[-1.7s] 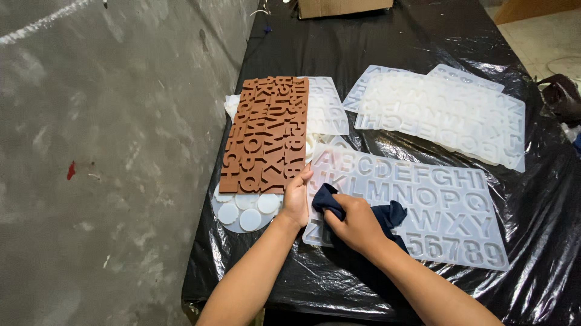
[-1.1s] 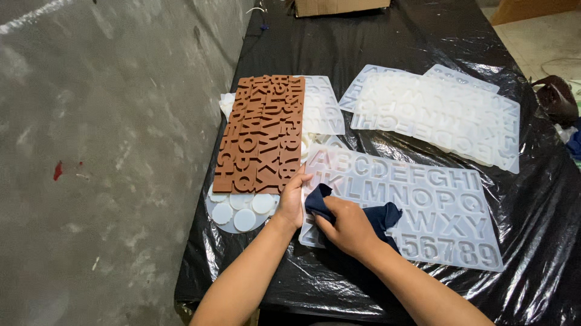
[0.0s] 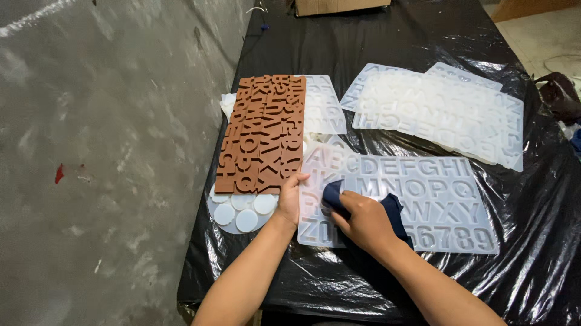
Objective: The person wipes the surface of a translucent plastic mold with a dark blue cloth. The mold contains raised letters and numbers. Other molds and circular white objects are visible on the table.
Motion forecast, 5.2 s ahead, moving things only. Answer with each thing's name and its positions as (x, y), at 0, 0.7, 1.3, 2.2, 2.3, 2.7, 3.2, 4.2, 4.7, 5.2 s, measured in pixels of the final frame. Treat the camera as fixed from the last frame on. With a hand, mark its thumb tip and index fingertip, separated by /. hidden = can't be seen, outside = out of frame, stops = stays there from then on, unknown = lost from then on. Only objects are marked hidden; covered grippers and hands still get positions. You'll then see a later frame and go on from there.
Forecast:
dark blue cloth: (370, 217) (370, 219) (373, 225) (371, 227) (372, 229) (376, 235) (405, 236) (397, 239) stops
left hand: (314, 181)/(320, 163) (306, 172)/(317, 162) (307, 171)/(318, 161) (314, 177)/(324, 176) (314, 167)/(331, 168) (310, 165)/(332, 167) (319, 185)/(319, 179) (315, 185)/(315, 180) stops
right hand: (333, 211)/(341, 212) (332, 213)/(332, 205) (341, 218)/(336, 205) (330, 223)/(332, 220) (331, 224)/(331, 219) (337, 215)/(336, 200) (377, 201)/(380, 195) (362, 212)/(362, 205) (361, 222)/(360, 222) (358, 222)/(353, 212)

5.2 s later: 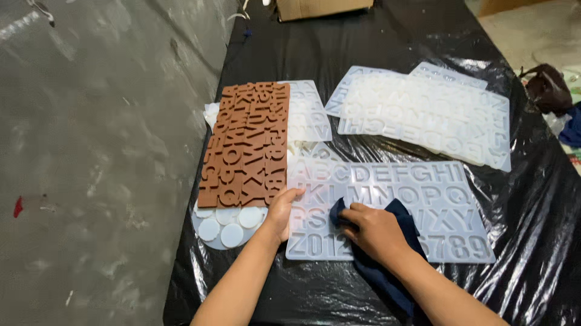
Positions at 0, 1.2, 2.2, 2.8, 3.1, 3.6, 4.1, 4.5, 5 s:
dark blue cloth: (386, 250) (386, 253) (388, 252) (398, 250) (401, 258) (404, 252) (402, 259) (404, 259) (400, 262)
right hand: (347, 230)/(341, 220) (351, 219)/(352, 212) (362, 231)/(360, 230) (366, 233)/(369, 229) (368, 238)/(371, 233) (386, 229)/(382, 220) (372, 240)/(374, 238) (373, 235)/(377, 232) (371, 237)/(368, 236)

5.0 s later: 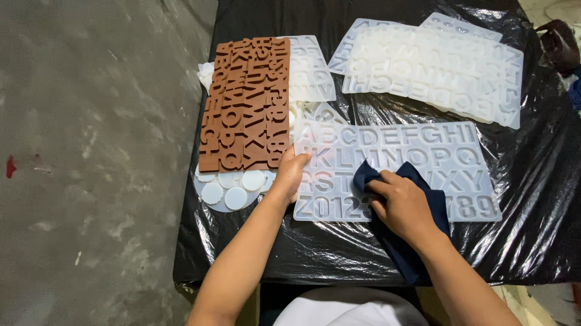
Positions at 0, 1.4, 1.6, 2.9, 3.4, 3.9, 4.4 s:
dark blue cloth: (403, 220) (409, 225) (410, 222) (413, 222) (435, 224) (424, 226) (428, 226)
right hand: (375, 197)/(372, 196) (399, 193)/(399, 183) (406, 193)/(407, 185) (394, 197)/(395, 189) (449, 192)/(447, 174) (412, 199)/(417, 183) (424, 192)/(427, 177)

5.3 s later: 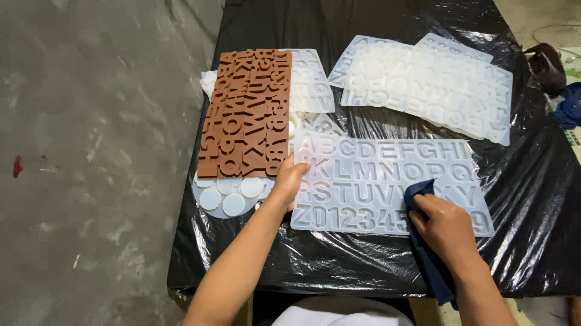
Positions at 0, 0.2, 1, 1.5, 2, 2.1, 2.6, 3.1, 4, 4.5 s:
dark blue cloth: (428, 242) (429, 238) (432, 240) (447, 245) (455, 243) (456, 241) (458, 242) (459, 245) stops
right hand: (414, 214)/(424, 216) (421, 207)/(431, 213) (429, 207)/(435, 209) (462, 205)/(457, 189) (450, 216)/(452, 196) (445, 211)/(446, 193) (429, 212)/(447, 207) (426, 212)/(446, 220) (440, 215)/(461, 214) (436, 213)/(459, 204)

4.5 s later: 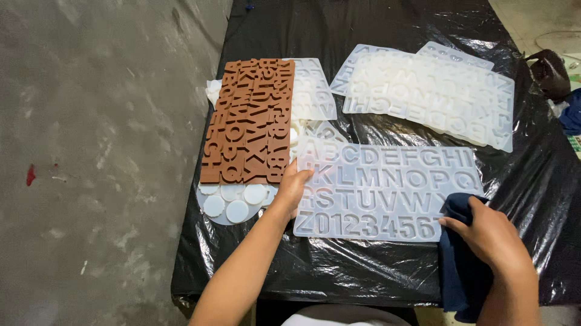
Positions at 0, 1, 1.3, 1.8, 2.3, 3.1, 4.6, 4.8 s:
right hand: (440, 221)/(463, 212) (440, 219)/(464, 216) (440, 217)/(465, 212) (442, 217)/(459, 209) (439, 214)/(473, 205) (440, 216)/(461, 213) (481, 222)/(490, 226) (475, 222)/(476, 213)

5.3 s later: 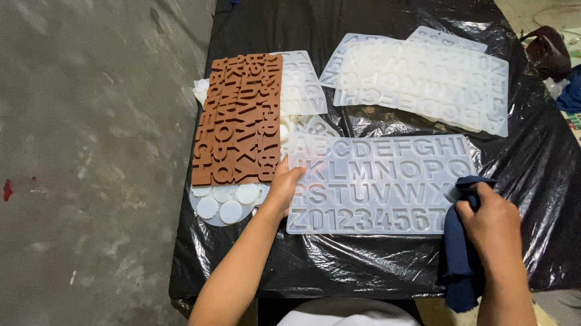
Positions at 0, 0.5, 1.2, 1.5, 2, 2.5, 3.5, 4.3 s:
right hand: (461, 204)/(470, 195) (472, 198)/(477, 204) (476, 202)/(479, 187) (469, 201)/(474, 188) (477, 200)/(483, 208) (457, 200)/(475, 201) (462, 199)/(471, 202) (477, 180)/(489, 181)

